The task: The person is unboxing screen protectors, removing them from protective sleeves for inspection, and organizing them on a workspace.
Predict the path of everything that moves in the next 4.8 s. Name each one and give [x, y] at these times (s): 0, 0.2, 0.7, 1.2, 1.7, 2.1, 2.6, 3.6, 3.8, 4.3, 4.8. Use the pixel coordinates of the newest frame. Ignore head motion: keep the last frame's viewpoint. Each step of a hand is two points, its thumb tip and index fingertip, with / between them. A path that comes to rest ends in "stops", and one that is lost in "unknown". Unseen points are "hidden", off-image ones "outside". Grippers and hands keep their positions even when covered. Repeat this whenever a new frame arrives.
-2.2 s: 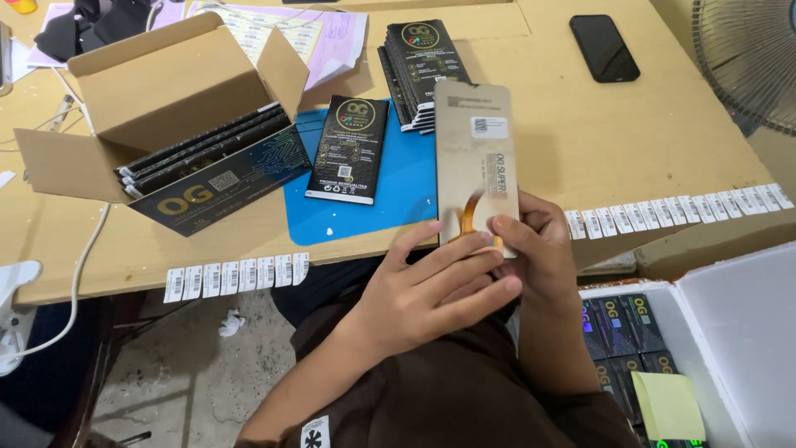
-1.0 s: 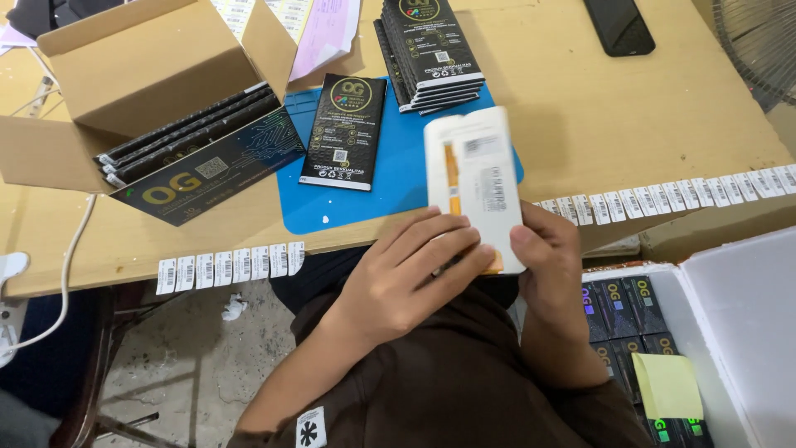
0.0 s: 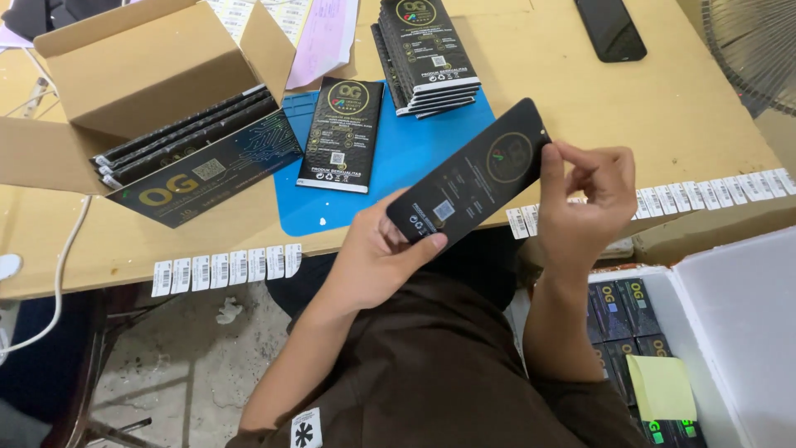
phone display panel with orange flex cable: [470, 178] [471, 169] [467, 148] [491, 174] [490, 174] [492, 177] [476, 168] [497, 252] [502, 243] [487, 213] [472, 179]
clear printed protective film: [470, 178] [458, 182] [505, 266] [524, 255] [509, 268] [507, 272] [497, 241] [497, 239] [502, 242] [511, 214] [472, 179]
left hand: [442, 240]/[434, 190] [436, 232]/[432, 202] [434, 240]/[429, 185] [439, 263]/[426, 187] [433, 262]/[428, 190] [435, 261]/[430, 228] [431, 247]/[424, 168] [426, 232]/[461, 219] [431, 236]/[439, 260] [430, 220]/[436, 237] [399, 205]/[433, 196]
right hand: [545, 145]/[553, 144] [487, 213]/[495, 212] [615, 253]/[612, 249] [630, 213]/[627, 207] [612, 231]/[623, 227] [617, 245]/[618, 234] [600, 211]/[603, 204] [596, 181]/[602, 197] [605, 182]/[605, 197] [616, 191]/[611, 198] [618, 160]/[606, 178]

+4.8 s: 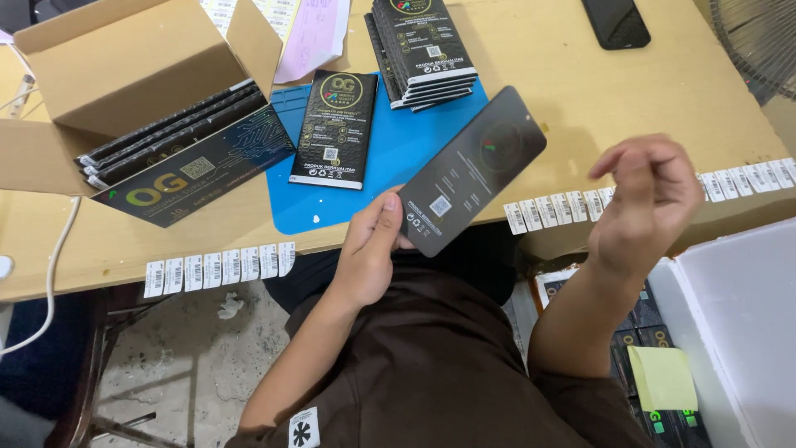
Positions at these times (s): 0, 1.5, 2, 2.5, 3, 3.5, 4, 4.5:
phone display panel with orange flex cable: [470, 172] [492, 216] [522, 261] [438, 178] [441, 178] [470, 190] [484, 196] [486, 204]
clear printed protective film: [470, 172] [492, 219] hidden hidden hidden hidden hidden hidden
white barcode sticker: [514, 218] [514, 218] [514, 218] [514, 218] [554, 202] [494, 229] [499, 202] [491, 206]
left hand: [394, 199]/[431, 189] [408, 207]/[443, 212] [462, 275]/[481, 291] [412, 209]/[448, 211] [417, 208]/[452, 216] [431, 226]/[435, 249] [450, 236]/[457, 246] [442, 238]/[450, 260]
right hand: [623, 150]/[609, 169] [554, 205]/[569, 189] [546, 231]/[577, 223] [501, 246]/[507, 198] [540, 214]/[577, 230] [492, 261]/[518, 236] [485, 198]/[526, 186] [513, 199]/[529, 163]

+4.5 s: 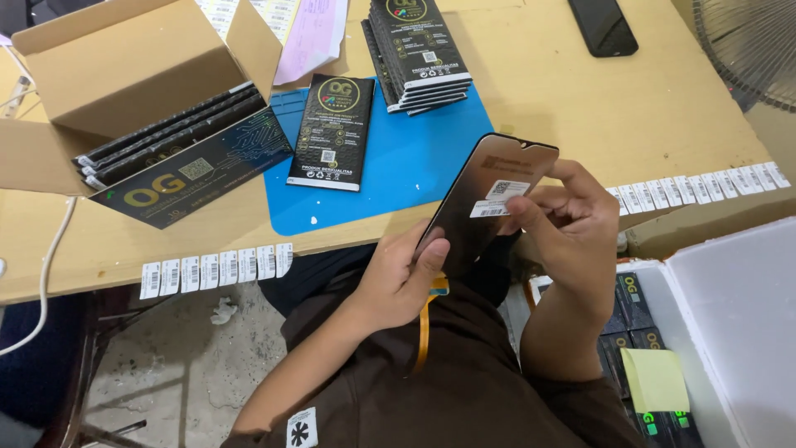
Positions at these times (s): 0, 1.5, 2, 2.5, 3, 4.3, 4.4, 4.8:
phone display panel with orange flex cable: [485, 205] [552, 188] [638, 152] [509, 166] hidden hidden hidden hidden
black OG sleeve: [332, 132] [351, 160] [396, 188] [416, 197] [285, 195] hidden hidden hidden
white barcode sticker: [490, 208] [551, 191] [650, 156] hidden hidden hidden hidden hidden
left hand: [442, 239]/[450, 261] [401, 177]/[346, 137] [434, 212]/[413, 148] [461, 219]/[428, 164] [306, 193]/[308, 194] [367, 183]/[376, 170] [418, 196]/[418, 182] [415, 185]/[409, 175]
right hand: [511, 201]/[526, 166] [564, 191]/[619, 135] [659, 160]/[767, 135] [520, 205]/[545, 163] [486, 217]/[528, 162] [412, 212]/[401, 194] [417, 208]/[404, 188] [412, 195]/[404, 178]

